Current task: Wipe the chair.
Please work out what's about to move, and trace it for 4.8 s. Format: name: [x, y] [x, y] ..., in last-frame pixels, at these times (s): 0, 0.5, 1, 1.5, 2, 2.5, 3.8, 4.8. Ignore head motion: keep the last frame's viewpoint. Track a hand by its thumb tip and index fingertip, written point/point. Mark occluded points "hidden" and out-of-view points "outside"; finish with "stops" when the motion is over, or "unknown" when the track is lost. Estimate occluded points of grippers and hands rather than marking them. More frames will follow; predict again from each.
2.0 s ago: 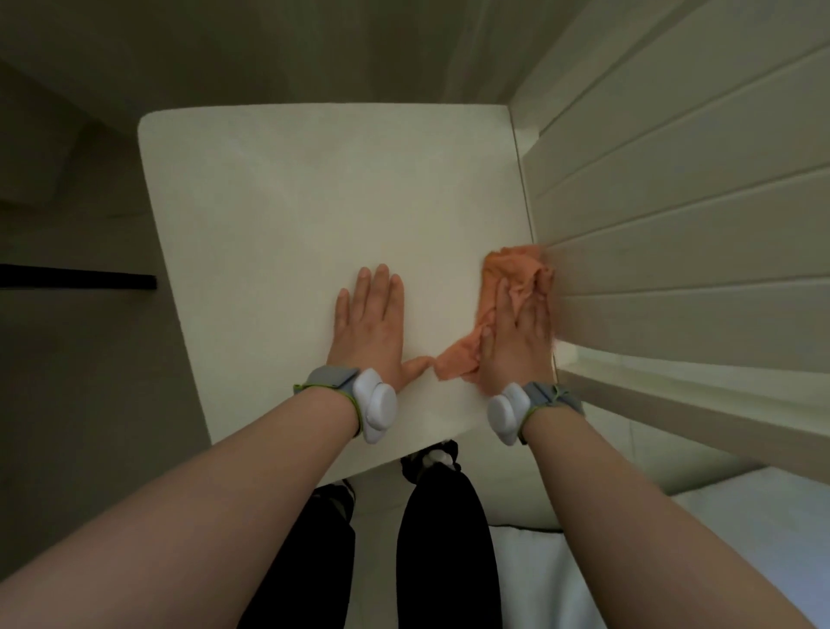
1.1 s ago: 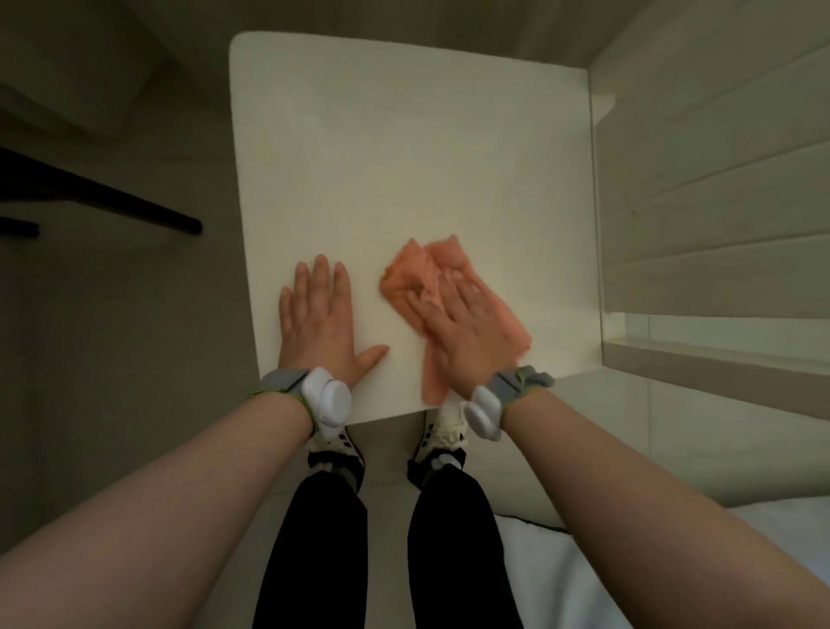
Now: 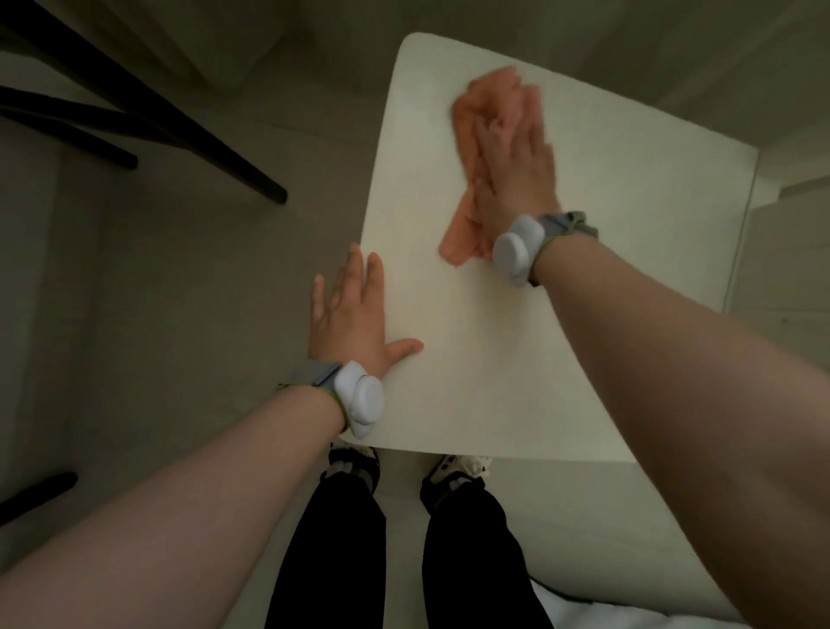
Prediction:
orange cleaning cloth: [493, 149] [509, 143] [473, 313] [394, 361] [459, 408] [639, 419] [710, 191] [728, 424]
left hand: [420, 337]/[370, 247] [406, 326]/[357, 244] [385, 374]/[344, 314] [303, 400]/[310, 352] [351, 410]/[352, 349] [481, 393]/[495, 334] [645, 193]/[627, 174] [711, 334]/[733, 304]
right hand: [480, 167]/[482, 110] [492, 172]/[493, 104] [474, 334]/[443, 284] [381, 385]/[368, 323] [444, 437]/[446, 385] [615, 435]/[651, 392] [697, 197]/[742, 160] [712, 451]/[757, 399]

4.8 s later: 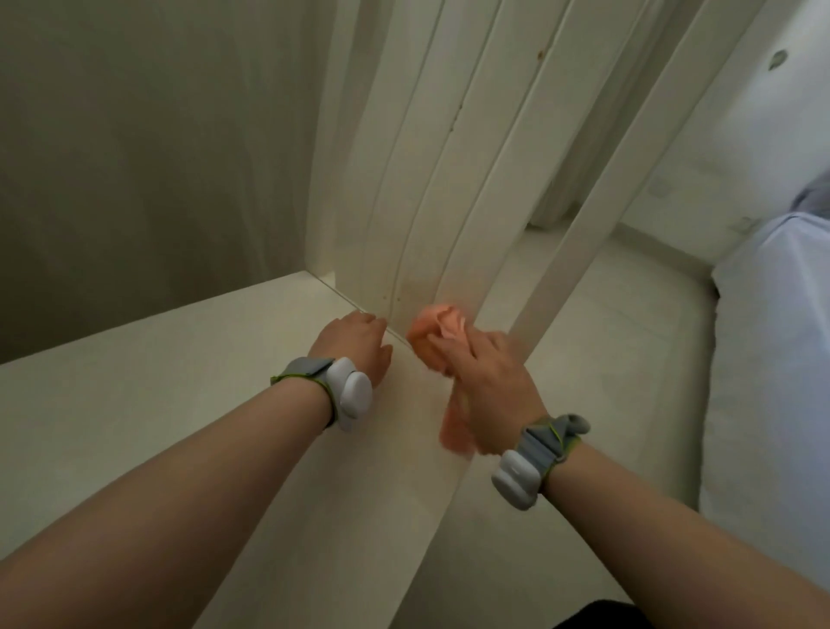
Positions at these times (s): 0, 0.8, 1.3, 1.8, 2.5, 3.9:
orange cleaning cloth: [447, 357] [388, 248] [359, 299] [477, 69] [486, 105] [331, 207]
left hand: [390, 340]/[381, 321] [347, 361]/[318, 345] [331, 348]/[312, 338] [383, 252]/[372, 217] [431, 177]/[434, 126] [323, 307]/[303, 265]
right hand: [466, 378]/[434, 332] [385, 289]/[360, 229] [351, 320]/[333, 289] [457, 100]/[450, 45] [465, 151]/[450, 68] [336, 242]/[304, 195]

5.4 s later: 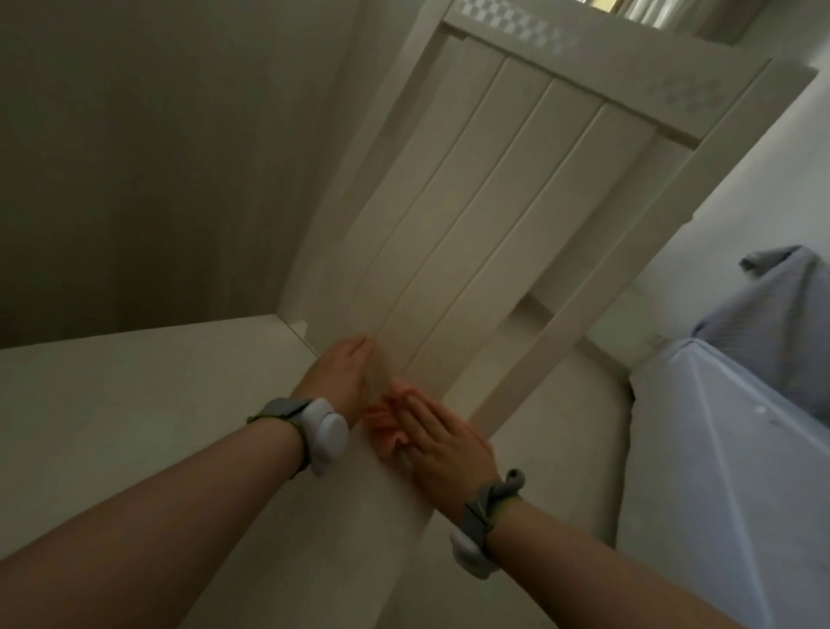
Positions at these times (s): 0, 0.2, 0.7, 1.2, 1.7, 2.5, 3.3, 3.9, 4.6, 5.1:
orange cleaning cloth: [405, 421] [439, 415] [676, 108] [664, 62] [512, 27] [309, 207] [281, 328] [388, 452] [588, 469] outside
left hand: [358, 367]/[371, 327] [379, 365]/[390, 324] [474, 246]/[489, 191] [453, 198]/[462, 141] [357, 199]/[359, 142] [254, 316]/[253, 281] [236, 370]/[229, 329] [328, 430]/[317, 390] [439, 393]/[396, 339] [765, 147]/[672, 124]
right hand: [413, 460]/[397, 433] [451, 447]/[435, 425] [640, 155]/[678, 57] [654, 83]/[668, 3] [477, 92]/outside [305, 238]/[288, 206] [278, 353]/[268, 327] [403, 490]/[381, 454] [614, 459]/[544, 418] outside

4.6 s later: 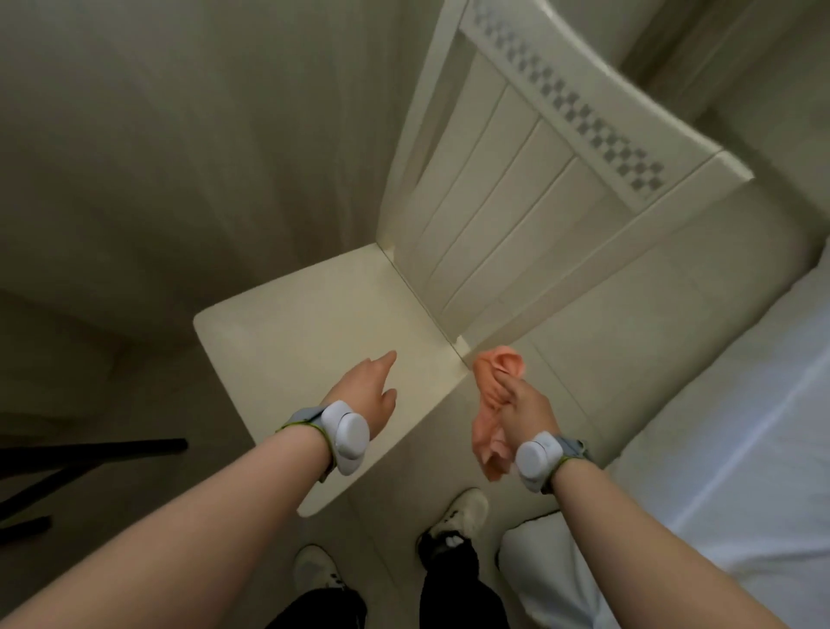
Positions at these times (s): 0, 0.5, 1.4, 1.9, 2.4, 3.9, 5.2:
orange cleaning cloth: [494, 405] [705, 313] [625, 117] [513, 34] [559, 43] [697, 137] [637, 214]
left hand: [393, 385]/[391, 346] [553, 314]/[541, 260] [578, 93]/[553, 35] [515, 46]/[473, 5] [547, 104]/[500, 92] [746, 195]/[711, 177] [645, 216]/[682, 211]
right hand: [509, 404]/[486, 373] [741, 317]/[721, 244] [613, 103]/[583, 77] outside [562, 2]/[507, 3] [693, 146]/[705, 134] [601, 244]/[647, 221]

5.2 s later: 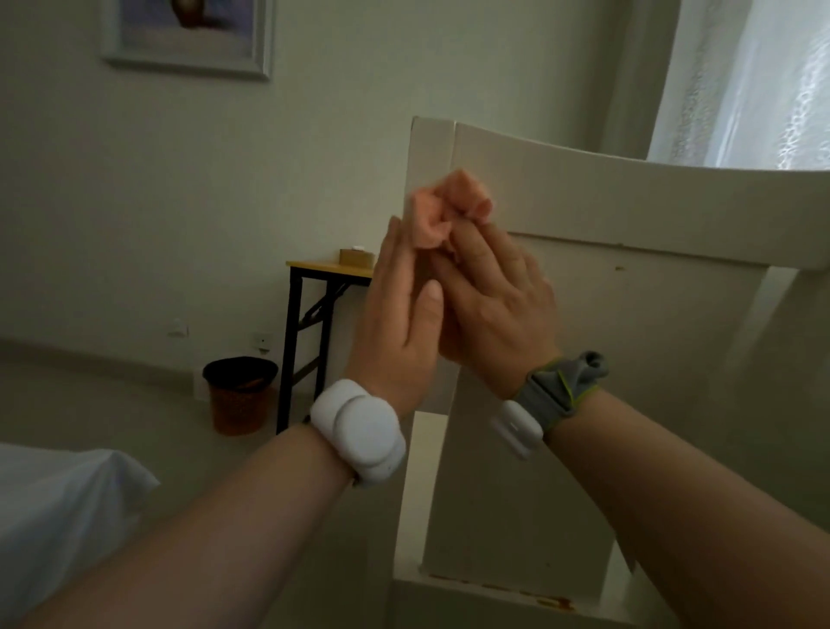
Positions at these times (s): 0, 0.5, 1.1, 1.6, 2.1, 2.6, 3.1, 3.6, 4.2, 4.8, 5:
orange cleaning cloth: [449, 233] [623, 283] [698, 308] [498, 449] [537, 376] [540, 405] [471, 540] [439, 572] [423, 596] [549, 628] [500, 608]
left hand: [438, 278]/[421, 213] [465, 379]/[462, 308] [439, 392]/[435, 322] [438, 499]/[434, 428] [428, 522]/[425, 453] [396, 558]/[384, 492] [386, 594]/[371, 524] [385, 610]/[366, 546] [386, 616]/[369, 554] outside/[452, 578] outside/[459, 590]
right hand: [440, 291]/[435, 234] [622, 307]/[644, 247] [668, 329]/[709, 273] [510, 471]/[480, 439] [515, 402]/[530, 361] [530, 421]/[532, 387] [482, 559]/[451, 524] [448, 601]/[420, 560] [419, 626]/[408, 574] outside/[545, 599] outside/[485, 592]

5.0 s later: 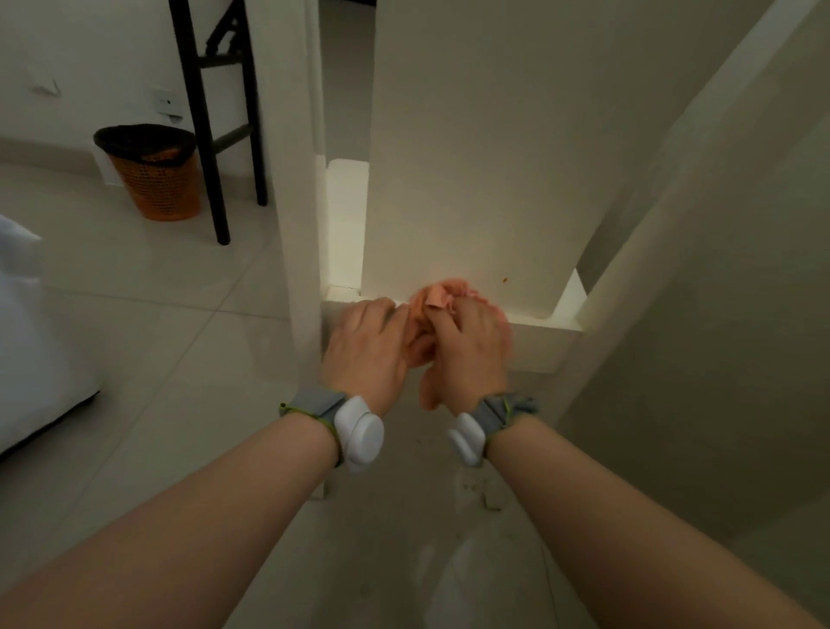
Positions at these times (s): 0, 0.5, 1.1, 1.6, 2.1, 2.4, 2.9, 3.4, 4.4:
orange cleaning cloth: [447, 324] [509, 317] [534, 194] [566, 212] outside outside [490, 67] [575, 170] [377, 316]
left hand: [402, 344]/[404, 308] [389, 337]/[397, 309] [391, 288]/[402, 210] [411, 228]/[374, 121] [414, 125]/[367, 31] [409, 122]/[389, 48] [392, 94]/[389, 43] [388, 155]/[369, 63] [327, 327]/[325, 309]
right hand: [433, 377]/[432, 312] [505, 297]/[500, 295] [535, 223]/[529, 178] [536, 194]/[574, 163] outside outside [498, 120]/[446, 39] [517, 176]/[598, 126] [359, 360]/[345, 312]

